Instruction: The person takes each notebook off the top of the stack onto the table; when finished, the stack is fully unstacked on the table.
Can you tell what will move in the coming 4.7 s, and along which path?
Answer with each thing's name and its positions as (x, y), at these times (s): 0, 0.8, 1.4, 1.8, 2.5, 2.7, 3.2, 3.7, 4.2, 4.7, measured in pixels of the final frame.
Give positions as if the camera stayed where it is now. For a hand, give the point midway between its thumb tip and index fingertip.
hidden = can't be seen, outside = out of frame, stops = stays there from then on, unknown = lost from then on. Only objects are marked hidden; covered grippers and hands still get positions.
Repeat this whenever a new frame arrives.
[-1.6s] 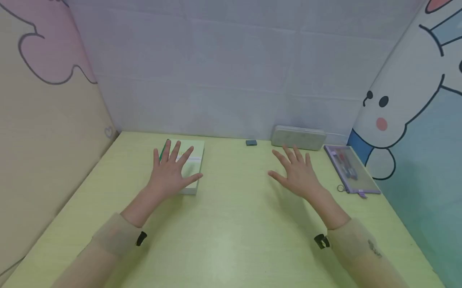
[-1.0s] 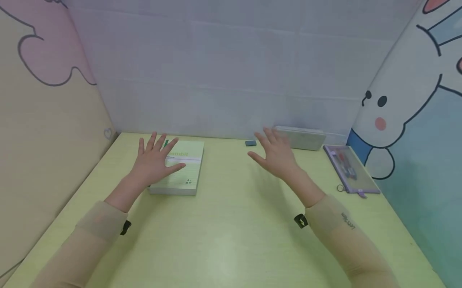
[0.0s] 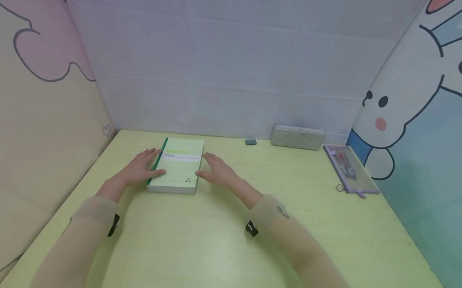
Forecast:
green notebook: (177, 162) (177, 161) (178, 161) (182, 159) (201, 151) (209, 151) (225, 157) (226, 164) (226, 167) (226, 169)
left hand: (162, 161) (161, 162) (162, 162) (166, 159) (183, 146) (191, 147) (208, 153) (210, 161) (209, 165) (206, 161)
right hand: (198, 164) (192, 167) (195, 168) (197, 164) (215, 155) (223, 154) (237, 160) (239, 168) (238, 172) (238, 166)

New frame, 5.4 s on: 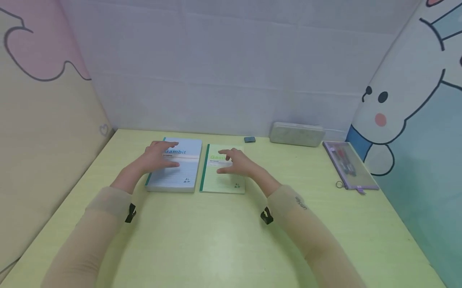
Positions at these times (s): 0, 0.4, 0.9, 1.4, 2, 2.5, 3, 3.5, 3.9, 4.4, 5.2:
blue notebook: (175, 162) (175, 162) (176, 162) (176, 161) (178, 160) (180, 158) (198, 150) (217, 137) (240, 134) (263, 144) (268, 166)
left hand: (177, 154) (163, 158) (159, 162) (161, 163) (161, 164) (162, 158) (175, 151) (192, 137) (213, 136) (240, 143) (250, 165)
right hand: (217, 162) (201, 164) (191, 169) (191, 169) (192, 169) (195, 165) (214, 153) (238, 140) (259, 140) (279, 148) (281, 169)

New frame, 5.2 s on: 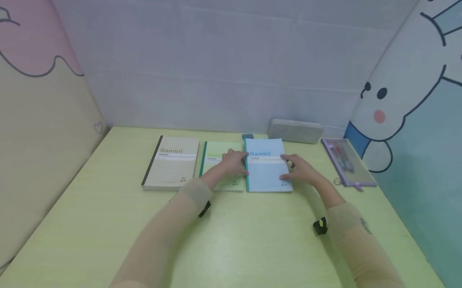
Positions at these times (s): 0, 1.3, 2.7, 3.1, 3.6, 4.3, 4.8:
left hand: (248, 163) (241, 161) (165, 150) (157, 153) (158, 158) (157, 158) (158, 150)
right hand: (280, 166) (273, 161) (211, 150) (199, 156) (191, 165) stops

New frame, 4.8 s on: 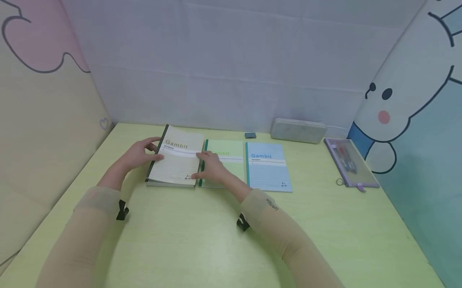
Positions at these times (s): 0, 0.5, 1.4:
beige notebook with black spine: (177, 154) (183, 148) (208, 135)
left hand: (161, 147) (162, 141) (186, 131)
right hand: (192, 165) (199, 156) (224, 140)

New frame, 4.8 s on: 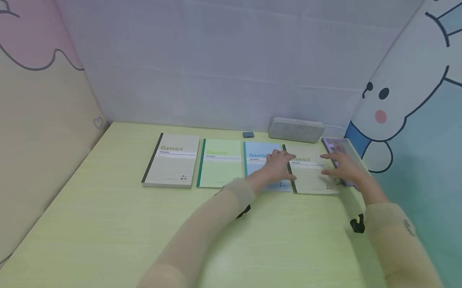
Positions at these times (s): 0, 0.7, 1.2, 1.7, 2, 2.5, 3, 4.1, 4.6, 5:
left hand: (295, 167) (274, 150) (238, 143) (199, 139) (178, 141) (160, 146) (156, 151) (157, 152) (157, 148) (156, 153)
right hand: (320, 164) (299, 143) (272, 132) (240, 130) (221, 135) (200, 148) (189, 160) (188, 166) (190, 161) (192, 163)

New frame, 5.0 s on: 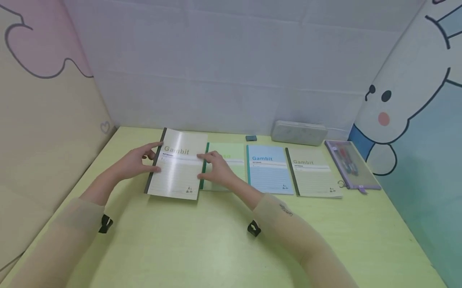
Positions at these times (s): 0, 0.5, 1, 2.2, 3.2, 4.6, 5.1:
beige notebook with black spine: (177, 162) (173, 181) (166, 207) (158, 229) stops
beige notebook with black spine: hidden (180, 152) (180, 152) (180, 152) (180, 152) (177, 164) (177, 159)
left hand: (161, 156) (156, 173) (147, 196) (144, 216) (158, 165) (161, 161) (162, 156)
right hand: (196, 166) (195, 181) (188, 206) (181, 224) (191, 179) (192, 168) (193, 166)

